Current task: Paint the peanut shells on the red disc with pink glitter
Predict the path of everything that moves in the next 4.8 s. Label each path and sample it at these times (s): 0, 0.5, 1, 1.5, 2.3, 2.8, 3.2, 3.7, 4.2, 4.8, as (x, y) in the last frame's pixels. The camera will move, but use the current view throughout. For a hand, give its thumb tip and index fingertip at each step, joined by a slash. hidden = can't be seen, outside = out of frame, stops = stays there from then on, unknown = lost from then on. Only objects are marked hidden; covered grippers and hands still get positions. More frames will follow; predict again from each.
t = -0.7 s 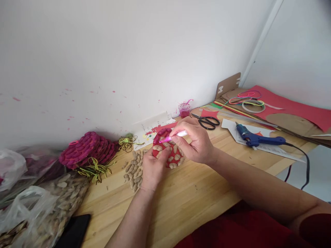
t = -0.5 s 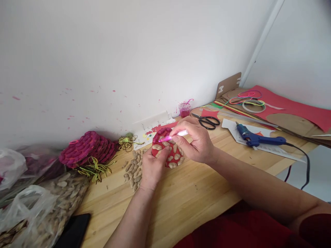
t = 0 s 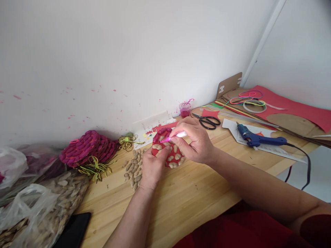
pink and white glitter pen: (173, 137) (173, 137) (173, 137) (174, 136) (174, 134) (178, 131) (175, 133) (178, 127) (174, 131) (174, 131)
right hand: (171, 137)/(172, 139) (171, 137)/(171, 138) (171, 137)/(171, 139) (172, 136)/(172, 138) (176, 131)/(175, 134) (177, 129)/(177, 131) (177, 128)/(177, 130) (177, 125)/(177, 126) (176, 126)/(176, 128) (176, 128)/(175, 130)

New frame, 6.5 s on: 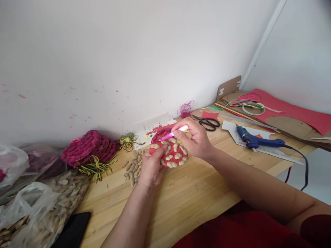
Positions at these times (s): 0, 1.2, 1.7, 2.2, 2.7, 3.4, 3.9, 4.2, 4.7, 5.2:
pink and white glitter pen: (174, 133) (175, 133) (194, 96) (186, 105) (187, 101) (179, 129) (181, 129) (180, 131) (180, 132) (181, 128)
left hand: (170, 144)/(166, 145) (170, 146)/(168, 149) (170, 145)/(167, 144) (171, 144)/(167, 146) (170, 144)/(168, 144) (170, 145)/(169, 151) (172, 146)/(171, 153) (172, 146)/(171, 153) (171, 146)/(170, 151) (171, 145)/(171, 146)
right hand: (175, 129)/(175, 130) (176, 129)/(175, 131) (192, 93)/(193, 96) (183, 105)/(186, 106) (187, 99)/(189, 102) (180, 126)/(178, 127) stops

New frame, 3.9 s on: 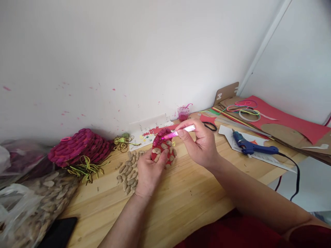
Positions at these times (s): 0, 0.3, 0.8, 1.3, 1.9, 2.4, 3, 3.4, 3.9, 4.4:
left hand: (168, 150)/(167, 157) (168, 150)/(167, 156) (167, 150)/(166, 154) (167, 149)/(167, 149) (169, 148)/(166, 147) stops

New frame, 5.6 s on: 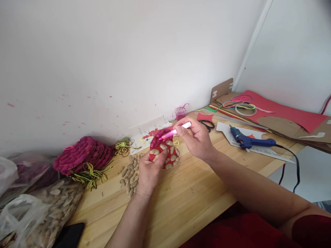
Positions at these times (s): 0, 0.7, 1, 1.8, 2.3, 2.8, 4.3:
pink and white glitter pen: (175, 131) (174, 138) (175, 135) (178, 130) (176, 132) (177, 131) (189, 102)
left hand: (167, 150)/(166, 150) (166, 151)/(166, 157) (167, 150)/(167, 157) (166, 151)/(166, 153) (167, 151)/(166, 149) (167, 150)/(166, 147) (165, 148)/(158, 154)
right hand: (177, 127)/(177, 128) (174, 135)/(173, 138) (175, 134)/(174, 137) (178, 127)/(177, 129) (178, 127)/(176, 129) (177, 128)/(177, 130) (189, 96)/(189, 100)

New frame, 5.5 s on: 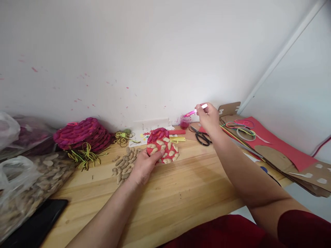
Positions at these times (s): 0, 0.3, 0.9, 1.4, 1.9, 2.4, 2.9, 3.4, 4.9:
pink and white glitter pen: (197, 110) (185, 127) (179, 137) (181, 135) (179, 137) (177, 140) stops
left hand: (168, 150)/(164, 150) (169, 149)/(162, 155) (168, 151)/(166, 156) (167, 151)/(165, 158) (166, 151)/(161, 161) (166, 149)/(160, 159) (165, 148)/(156, 157) (166, 148)/(156, 156) (161, 145)/(157, 150)
right hand: (196, 106)/(194, 110) (185, 121)/(185, 125) (178, 136)/(178, 137) (181, 133)/(181, 135) (179, 136)/(179, 137) (176, 139)/(176, 141) (174, 142)/(174, 143) stops

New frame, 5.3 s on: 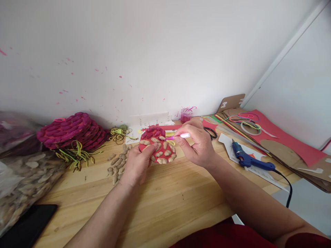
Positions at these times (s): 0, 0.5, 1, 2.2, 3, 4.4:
left hand: (162, 144)/(160, 145) (163, 145)/(157, 152) (163, 144)/(160, 147) (162, 144)/(157, 150) (164, 144)/(163, 146) (163, 147)/(161, 153)
right hand: (176, 136)/(176, 138) (171, 142)/(171, 144) (171, 142)/(172, 144) (177, 134)/(177, 136) stops

